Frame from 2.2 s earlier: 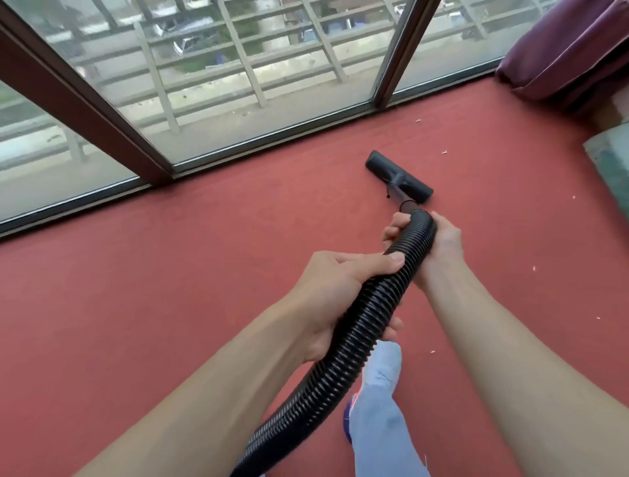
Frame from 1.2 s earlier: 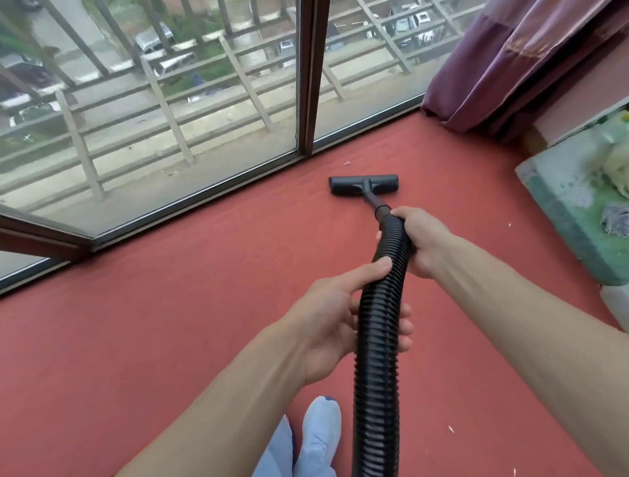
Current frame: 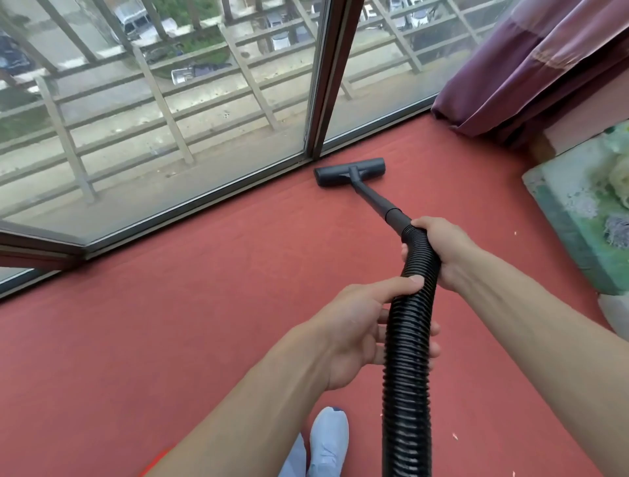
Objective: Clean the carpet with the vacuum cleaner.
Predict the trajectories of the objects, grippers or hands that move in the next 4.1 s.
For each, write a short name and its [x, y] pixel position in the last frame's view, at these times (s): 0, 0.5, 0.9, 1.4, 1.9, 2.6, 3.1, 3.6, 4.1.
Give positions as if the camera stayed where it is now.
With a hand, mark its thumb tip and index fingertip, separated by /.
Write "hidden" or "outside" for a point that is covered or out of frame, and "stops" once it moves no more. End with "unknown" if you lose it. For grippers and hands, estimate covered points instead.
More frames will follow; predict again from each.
red canister vacuum cleaner with black hose and floor nozzle: [420, 266] [543, 388] [626, 475] outside [601, 322] [595, 327] outside outside outside
left hand: [427, 285]/[429, 312] [596, 428]/[566, 455] outside outside [624, 348]/[621, 339] [628, 355]/[610, 360] outside outside unknown
right hand: [408, 225]/[406, 236] [529, 334]/[510, 338] [597, 411]/[579, 418] [627, 381]/[615, 387] [592, 283]/[586, 290] [586, 288]/[564, 292] [488, 406]/[475, 407] outside outside

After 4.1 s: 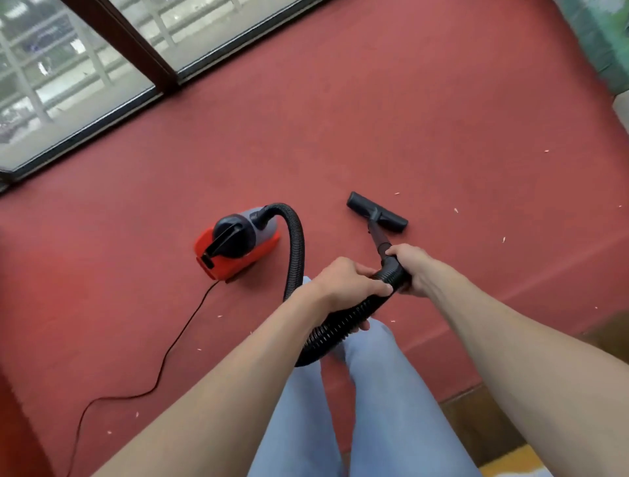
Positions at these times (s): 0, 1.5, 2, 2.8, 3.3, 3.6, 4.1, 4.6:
red canister vacuum cleaner with black hose and floor nozzle: [390, 277] [329, 298] [371, 311] [441, 273] [496, 251] [510, 216] [541, 147] [571, 125]
left hand: [389, 292]/[389, 292] [305, 320]/[318, 310] [346, 330]/[359, 318] [427, 280]/[434, 277] [494, 252]/[496, 253] [508, 216]/[508, 220] [543, 134]/[544, 136] [574, 120]/[574, 116]
right hand: [384, 254]/[385, 258] [344, 263]/[339, 274] [388, 277]/[381, 285] [461, 249]/[446, 247] [513, 234]/[499, 235] [527, 197]/[515, 201] [554, 135]/[543, 141] [588, 115]/[576, 119]

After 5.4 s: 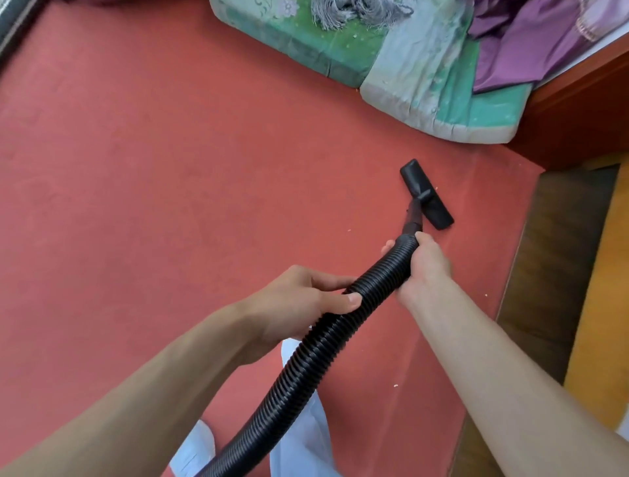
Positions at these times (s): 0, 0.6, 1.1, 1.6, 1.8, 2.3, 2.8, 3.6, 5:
red canister vacuum cleaner with black hose and floor nozzle: [385, 275] [394, 306] [310, 434] [330, 381] [342, 358] [286, 476] [272, 438] outside outside
left hand: [361, 301]/[377, 291] [382, 339]/[382, 303] outside [291, 447]/[307, 426] [311, 420]/[330, 395] outside outside outside outside
right hand: [406, 234]/[396, 242] [413, 257]/[402, 261] [336, 349]/[324, 359] [350, 308]/[336, 320] [369, 288]/[350, 303] [306, 367]/[300, 375] [289, 351]/[282, 367] [344, 468]/[342, 448] outside

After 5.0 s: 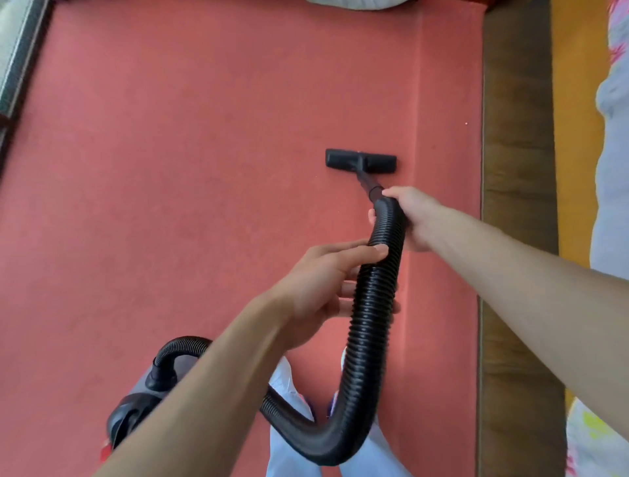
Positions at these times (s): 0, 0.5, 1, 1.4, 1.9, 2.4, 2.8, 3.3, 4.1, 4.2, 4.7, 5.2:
red canister vacuum cleaner with black hose and floor nozzle: [386, 239] [380, 254] [318, 253] [338, 274] [375, 294] [402, 278] [398, 263] [372, 246] [399, 196] [424, 180] [472, 157] [485, 131]
left hand: [386, 258]/[396, 262] [358, 274]/[375, 292] [310, 271]/[323, 279] [300, 291]/[320, 306] [341, 316]/[359, 322] [391, 293]/[402, 295] [393, 277]/[402, 277] [370, 257]/[375, 271] [396, 190]/[407, 198] [417, 174]/[430, 175] [476, 152]/[484, 142] [505, 129]/[495, 115]
right hand: [378, 195]/[371, 209] [366, 211]/[360, 227] [316, 208]/[316, 220] [341, 233]/[332, 241] [390, 259]/[391, 264] [412, 237]/[406, 244] [406, 224]/[396, 235] [382, 210]/[373, 218] [413, 155]/[399, 170] [439, 140]/[429, 151] [482, 130]/[479, 135] [493, 97]/[488, 105]

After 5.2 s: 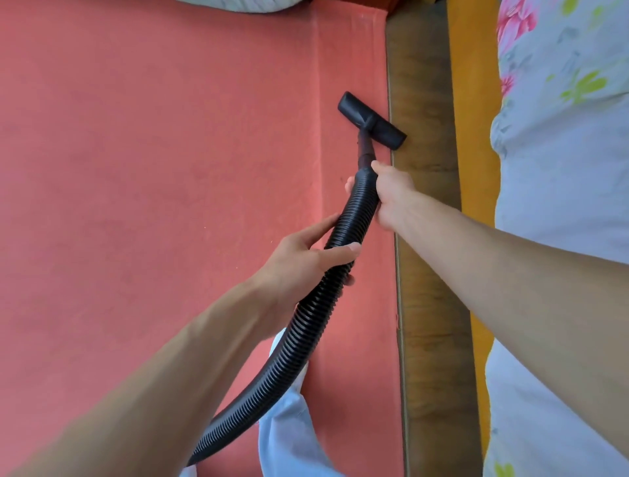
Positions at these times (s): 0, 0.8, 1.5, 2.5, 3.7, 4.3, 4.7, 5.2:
red canister vacuum cleaner with black hose and floor nozzle: [352, 224] outside outside outside outside outside hidden hidden
left hand: [358, 252]/[353, 219] outside outside unknown
right hand: [367, 167]/[361, 178] outside outside outside outside outside unknown

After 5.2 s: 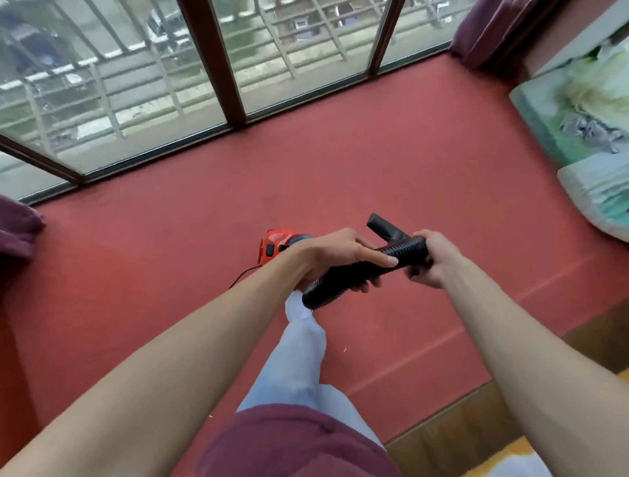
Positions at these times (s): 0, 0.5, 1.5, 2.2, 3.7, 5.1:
red canister vacuum cleaner with black hose and floor nozzle: [395, 255] [401, 129] outside outside [575, 93] [569, 107]
left hand: [395, 264]/[387, 272] [406, 124]/[398, 141] outside outside [604, 70]/[592, 78] [594, 87]/[573, 97]
right hand: [408, 238]/[408, 243] [405, 118]/[408, 123] outside outside [572, 99]/[564, 108] [563, 109]/[559, 117]

